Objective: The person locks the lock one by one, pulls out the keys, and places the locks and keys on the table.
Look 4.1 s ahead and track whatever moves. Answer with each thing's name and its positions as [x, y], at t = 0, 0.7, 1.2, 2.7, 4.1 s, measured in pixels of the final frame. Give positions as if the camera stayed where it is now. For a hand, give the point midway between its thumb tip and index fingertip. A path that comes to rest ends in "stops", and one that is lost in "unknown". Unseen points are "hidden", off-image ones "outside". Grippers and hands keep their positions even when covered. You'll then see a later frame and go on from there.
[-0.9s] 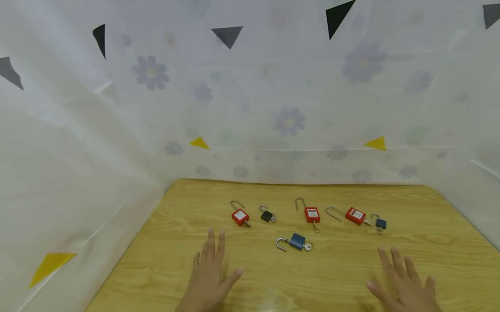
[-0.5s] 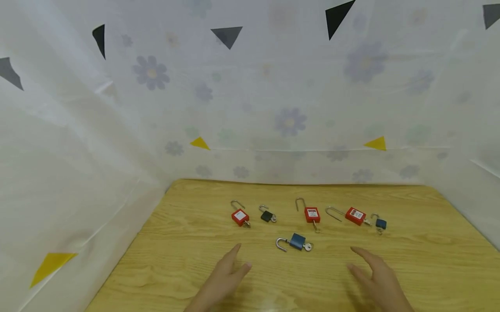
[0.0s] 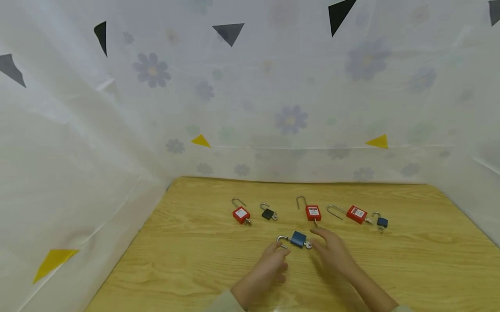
large blue padlock: [298, 239] [298, 235] [302, 237] [303, 265] [307, 275]
silver keys of the blue padlock: [308, 245] hidden hidden [303, 284] [304, 295]
right hand: [313, 237] [303, 237] [306, 240] [302, 235] [308, 247]

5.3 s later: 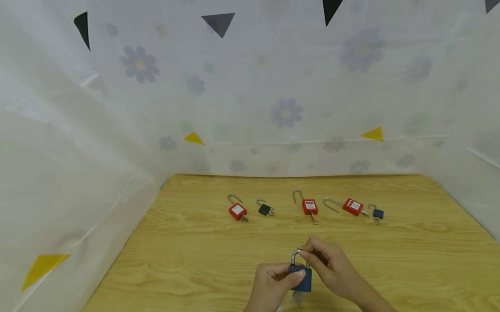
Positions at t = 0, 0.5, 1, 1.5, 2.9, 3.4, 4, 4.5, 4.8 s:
large blue padlock: [301, 277] [295, 277] [296, 271] [288, 256] [284, 253] [269, 241] [259, 240] stops
silver keys of the blue padlock: [298, 297] [292, 295] [294, 290] [289, 276] [286, 274] [274, 279] [262, 289] [258, 283] [258, 282]
left hand: [307, 268] [302, 267] [301, 262] [294, 248] [288, 245] [272, 236] [261, 237] stops
right hand: [304, 256] [300, 257] [300, 249] [301, 263] [288, 272] [275, 284] [266, 293] [263, 291] [262, 289]

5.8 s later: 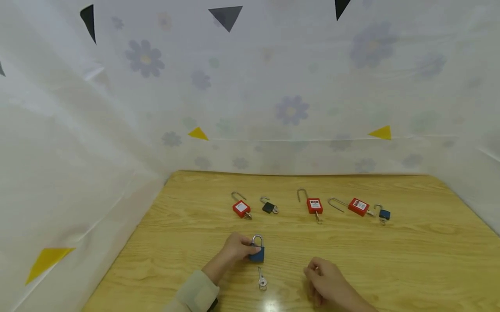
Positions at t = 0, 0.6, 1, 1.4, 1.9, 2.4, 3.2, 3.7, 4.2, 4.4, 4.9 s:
black padlock: [268, 207] [268, 207] [268, 207] [268, 207] [268, 207] [272, 206] [272, 208] [273, 212] [276, 214] [277, 213] [295, 218]
silver keys of the black padlock: [276, 210] [276, 210] [276, 210] [276, 210] [276, 210] [276, 210] [277, 213] [278, 219] [280, 222] [280, 221] [297, 229]
left hand: [260, 249] [259, 252] [258, 254] [257, 255] [269, 217] [272, 209] [271, 211] [277, 217] [276, 216] [277, 216] [293, 215]
right hand: [307, 274] [342, 256] [348, 255] [355, 256] [364, 254] [366, 256] stops

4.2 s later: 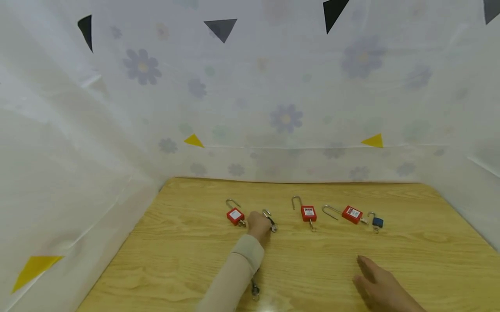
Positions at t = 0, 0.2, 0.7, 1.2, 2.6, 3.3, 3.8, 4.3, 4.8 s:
black padlock: [270, 220] [271, 220] [288, 225] [293, 248] [303, 270] stops
silver keys of the black padlock: [274, 229] [274, 228] [291, 236] [296, 262] [304, 288] stops
left hand: [270, 222] [271, 222] [287, 222] [295, 244] [302, 268] [304, 274] [306, 275] [309, 273] [307, 270]

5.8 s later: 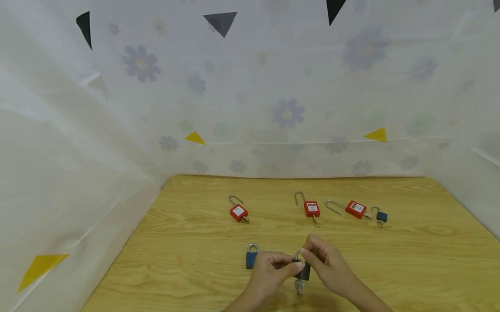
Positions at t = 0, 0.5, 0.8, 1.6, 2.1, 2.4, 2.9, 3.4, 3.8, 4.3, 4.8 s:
black padlock: [302, 270] [301, 269] [296, 257] [297, 256] [298, 257] [296, 255] [272, 231] [270, 236] [271, 239] [278, 244] [287, 252]
left hand: [305, 263] [302, 266] [298, 254] [301, 257] [301, 257] [300, 254] [274, 231] [271, 235] [274, 239] [280, 245] [290, 252]
right hand: [305, 255] [301, 253] [303, 268] [304, 279] [304, 282] [304, 280] [298, 294] [300, 296] [301, 293] stops

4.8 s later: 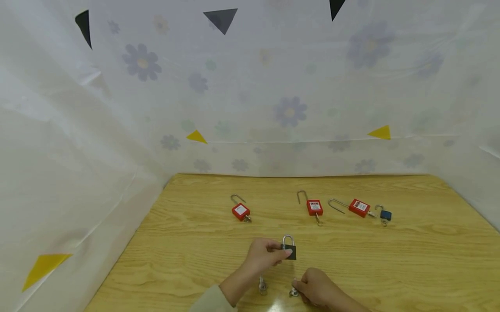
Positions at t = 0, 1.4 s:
black padlock: [290, 251] [292, 263]
left hand: [293, 252] [292, 265]
right hand: [301, 292] [370, 274]

